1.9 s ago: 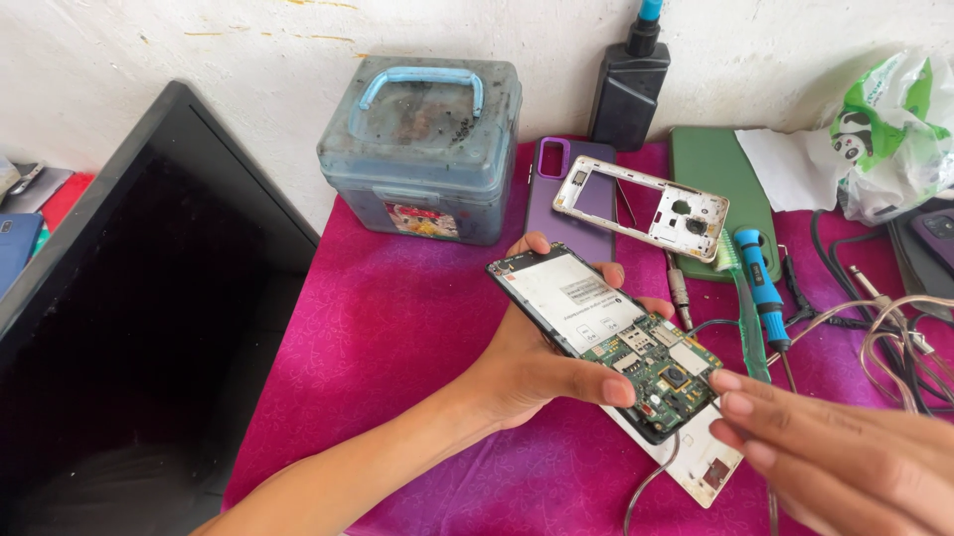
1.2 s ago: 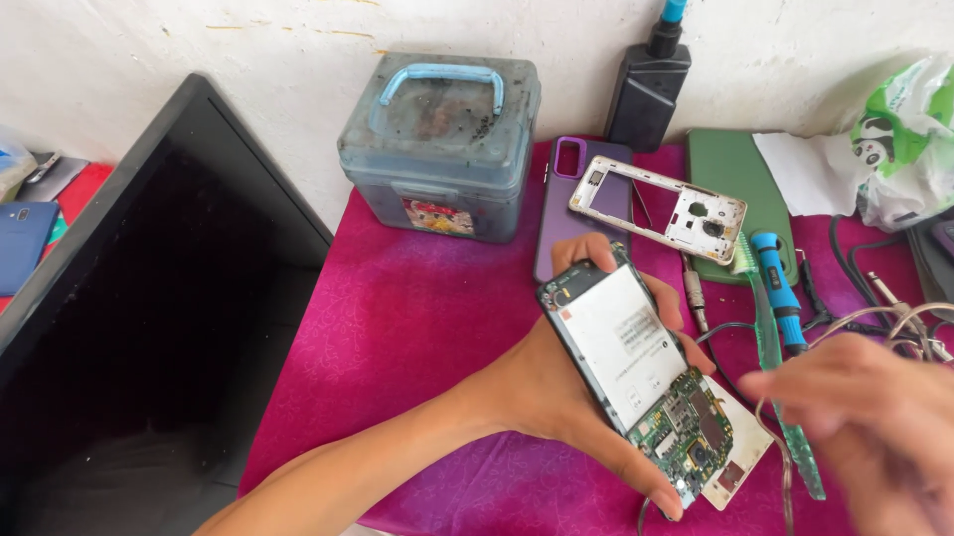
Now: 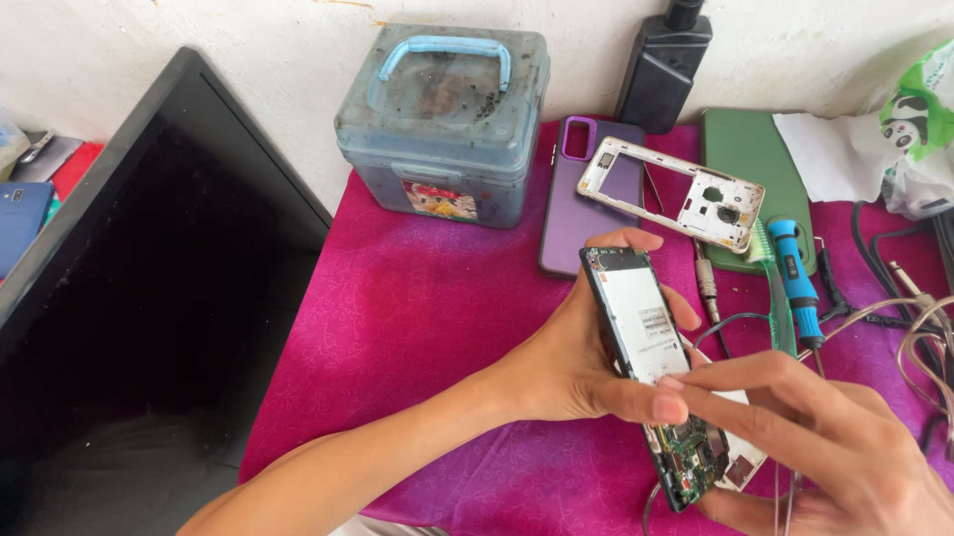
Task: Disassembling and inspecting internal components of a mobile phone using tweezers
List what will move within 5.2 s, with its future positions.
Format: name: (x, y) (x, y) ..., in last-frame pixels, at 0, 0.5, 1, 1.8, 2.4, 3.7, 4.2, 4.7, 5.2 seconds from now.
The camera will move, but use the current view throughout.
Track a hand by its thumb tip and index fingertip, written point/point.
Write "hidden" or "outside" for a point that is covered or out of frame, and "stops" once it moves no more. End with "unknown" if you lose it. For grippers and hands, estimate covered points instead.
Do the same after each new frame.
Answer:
opened phone with exposed circuit board: (654, 372) (673, 380) (676, 376) (629, 315) (633, 316) (620, 306) stops
pink tweezers: (784, 503) (754, 469) (762, 464) (844, 367) (768, 427) (788, 427) (785, 434) (766, 435) (762, 448)
left hand: (673, 413)/(658, 256) (691, 349)/(655, 268) (673, 360)/(677, 349) (601, 296)/(612, 253) (603, 303)/(610, 261) (593, 290)/(585, 252) (591, 293)/(590, 244) (594, 298)/(593, 242) (593, 300)/(592, 242)
right hand: (694, 493)/(677, 397) (698, 483)/(694, 421) (706, 486)/(695, 415) (946, 378)/(876, 349) (810, 476)/(797, 461) (823, 472)/(801, 418) (821, 480)/(784, 435) (811, 498)/(784, 454) (810, 512)/(771, 455)

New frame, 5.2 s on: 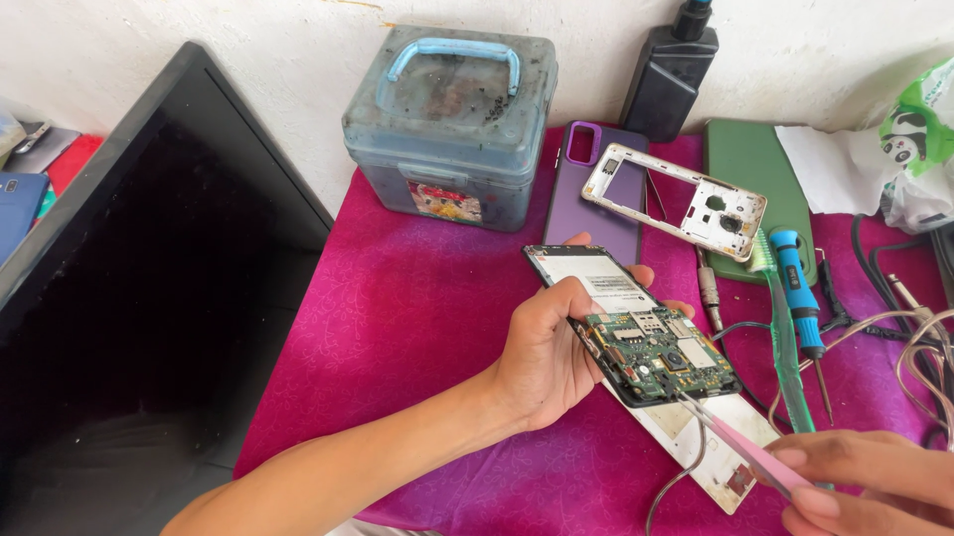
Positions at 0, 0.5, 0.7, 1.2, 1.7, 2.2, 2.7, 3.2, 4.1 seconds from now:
opened phone with exposed circuit board: (628, 320) (628, 325) (621, 325) (626, 329) (615, 325) (632, 337) (622, 329) (623, 330) (634, 340)
pink tweezers: (760, 460) (754, 459) (762, 466) (760, 453) (743, 444) (768, 459) (735, 446) (732, 453) (759, 453)
left hand: (596, 309)/(595, 250) (598, 318)/(595, 242) (598, 328)/(587, 225) (612, 333)/(581, 222) (609, 328)/(571, 220) (622, 341)/(580, 227) (620, 331)/(616, 252) (622, 334)/(612, 245) (628, 341)/(589, 237)
right hand: (807, 525)/(769, 467) (788, 516)/(764, 465) (804, 492)/(756, 474) (791, 499)/(732, 464) (780, 497)/(738, 442) (787, 499)/(738, 445) (779, 517)/(742, 470) (788, 502)/(755, 472) (788, 506)/(748, 439)

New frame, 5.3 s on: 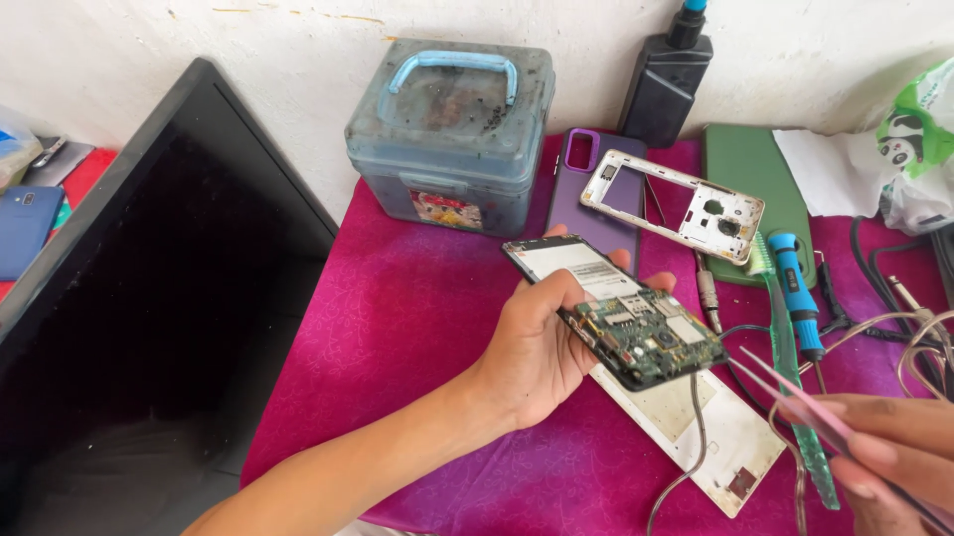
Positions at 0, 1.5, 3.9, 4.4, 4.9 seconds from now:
opened phone with exposed circuit board: (611, 308) (612, 314) (640, 342) (639, 347) (664, 362)
pink tweezers: (827, 426) (792, 443) hidden (716, 397) (697, 386)
left hand: (589, 297)/(573, 245) (602, 316)/(575, 224) (645, 362)/(659, 250) (653, 365)/(647, 242) (667, 375)/(685, 329)
right hand: (836, 462)/(803, 406) (815, 474)/(763, 429) unknown

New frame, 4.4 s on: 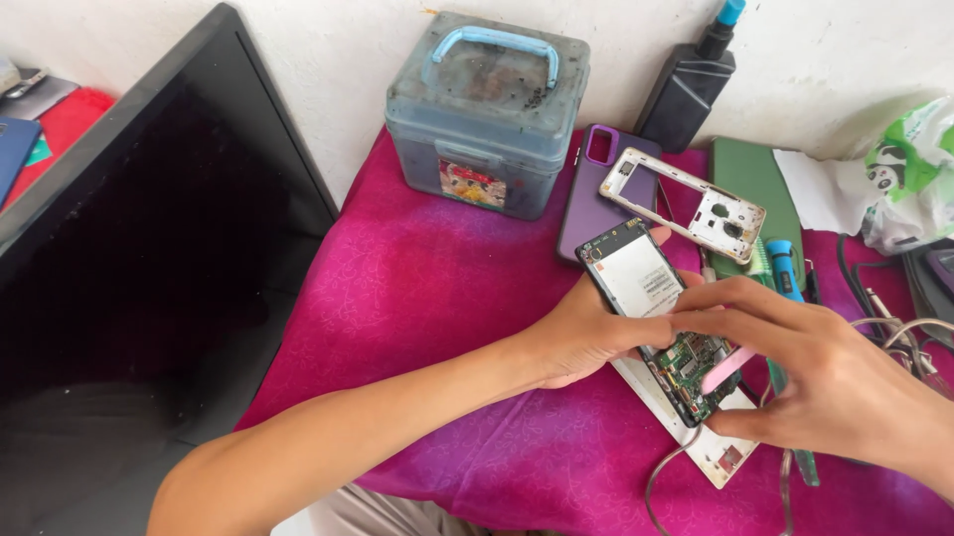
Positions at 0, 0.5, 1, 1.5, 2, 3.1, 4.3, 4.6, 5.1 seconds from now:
opened phone with exposed circuit board: (659, 322) (680, 336) (664, 318) (652, 277) (729, 293) (709, 379) (710, 359) (714, 361) (732, 355)
pink tweezers: (729, 368) (707, 361) (732, 354) (803, 282) (937, 256) (891, 314) (886, 316) (913, 325) (935, 335)
left hand: (673, 337)/(669, 228) (686, 346)/(702, 308) (669, 337)/(682, 257) (678, 312)/(657, 220) (686, 288)/(704, 247) (735, 376)/(709, 366) (722, 329)/(715, 350) (719, 336)/(730, 343) (725, 338)/(723, 343)
right hand: (705, 425)/(672, 328) (704, 432)/(692, 350) (702, 410)/(689, 319) (749, 308)/(713, 288) (840, 260)/(829, 268) (789, 364)/(774, 322) (777, 379)/(774, 315) (775, 375)/(789, 356) (800, 385)/(807, 336)

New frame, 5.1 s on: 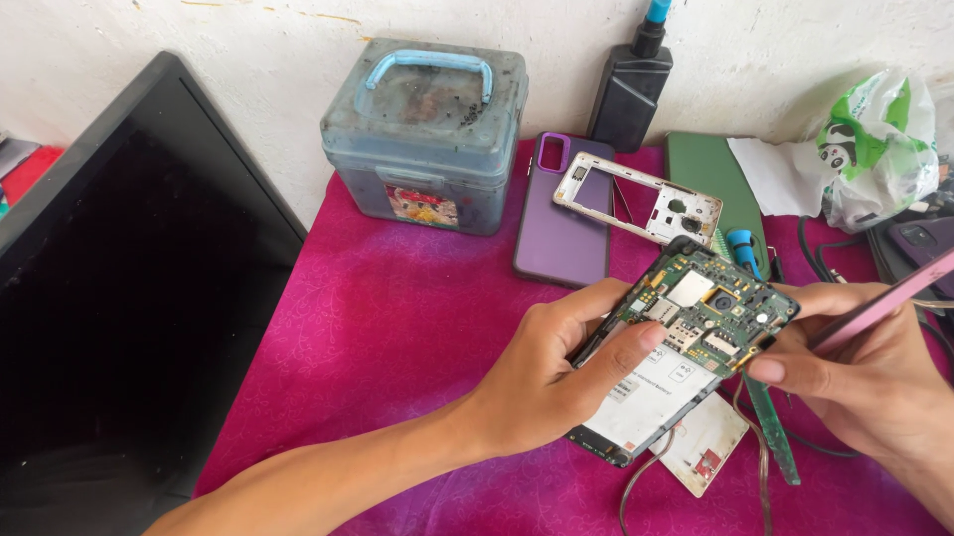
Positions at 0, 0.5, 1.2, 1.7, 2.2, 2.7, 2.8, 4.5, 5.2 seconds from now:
opened phone with exposed circuit board: (678, 348) (684, 350) (684, 350) (683, 352) (678, 350) (679, 352) (682, 352) (656, 353) (668, 358)
pink tweezers: (879, 308) (876, 321) (863, 332) (864, 338) (864, 337) (860, 343) (860, 346) hidden (845, 335)
left hand: (656, 333)/(662, 338) (657, 338)/(642, 354) (651, 342)/(646, 353) (651, 346)/(658, 342) (650, 344)/(664, 327) (653, 350)/(648, 354) (653, 352)/(648, 357) (634, 324)/(656, 319) (636, 330)/(651, 330)
right hand: (756, 372)/(756, 321) (737, 377)/(738, 330) (749, 380)/(741, 321) (743, 377)/(750, 327) (736, 364)/(746, 336) (742, 370)/(772, 346) (748, 375)/(756, 328) unknown

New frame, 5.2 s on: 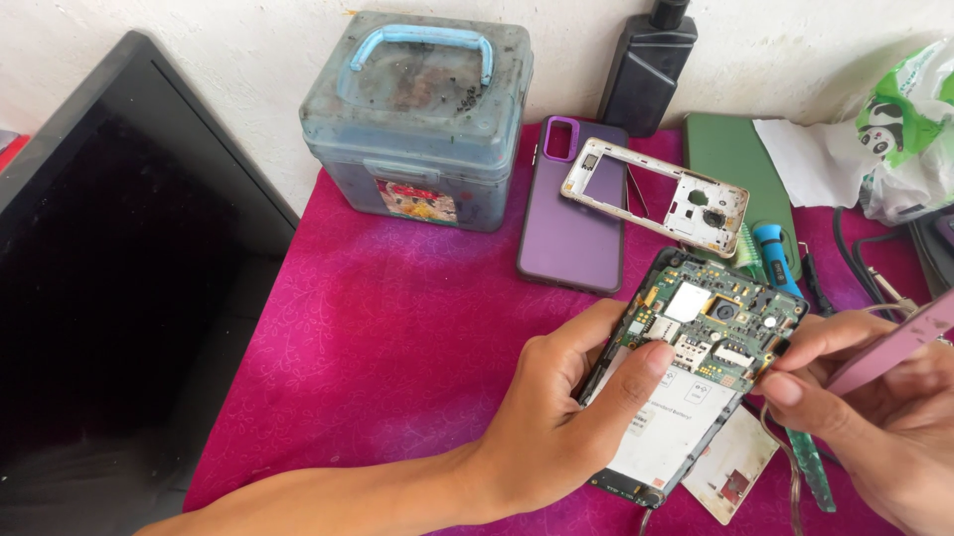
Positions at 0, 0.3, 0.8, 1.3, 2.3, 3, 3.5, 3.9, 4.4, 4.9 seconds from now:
opened phone with exposed circuit board: (692, 374) (689, 377) (690, 380) (694, 379) (653, 432) (650, 437) (654, 434) (658, 431) (664, 430) (659, 438)
pink tweezers: (891, 348) (895, 357) (900, 361) (906, 385) (885, 405) (886, 407) (884, 413) (884, 407) (876, 449) (834, 473)
left hand: (662, 354)/(676, 348) (661, 352)/(682, 337) (666, 360)/(675, 357) (667, 370)/(663, 372) (720, 449)/(683, 355) (688, 436)/(658, 377) (690, 450)/(645, 379) (697, 437)/(646, 371) (704, 434)/(657, 374) (707, 437)/(656, 378)
right hand: (776, 384)/(787, 368) (771, 382)/(780, 372) (767, 388)/(792, 381) (768, 386)/(794, 376) (747, 435)/(747, 430) (737, 444)/(744, 440) (735, 445)/(744, 433) (757, 430)/(758, 409) (902, 433)/(869, 418) (938, 509)/(847, 469)

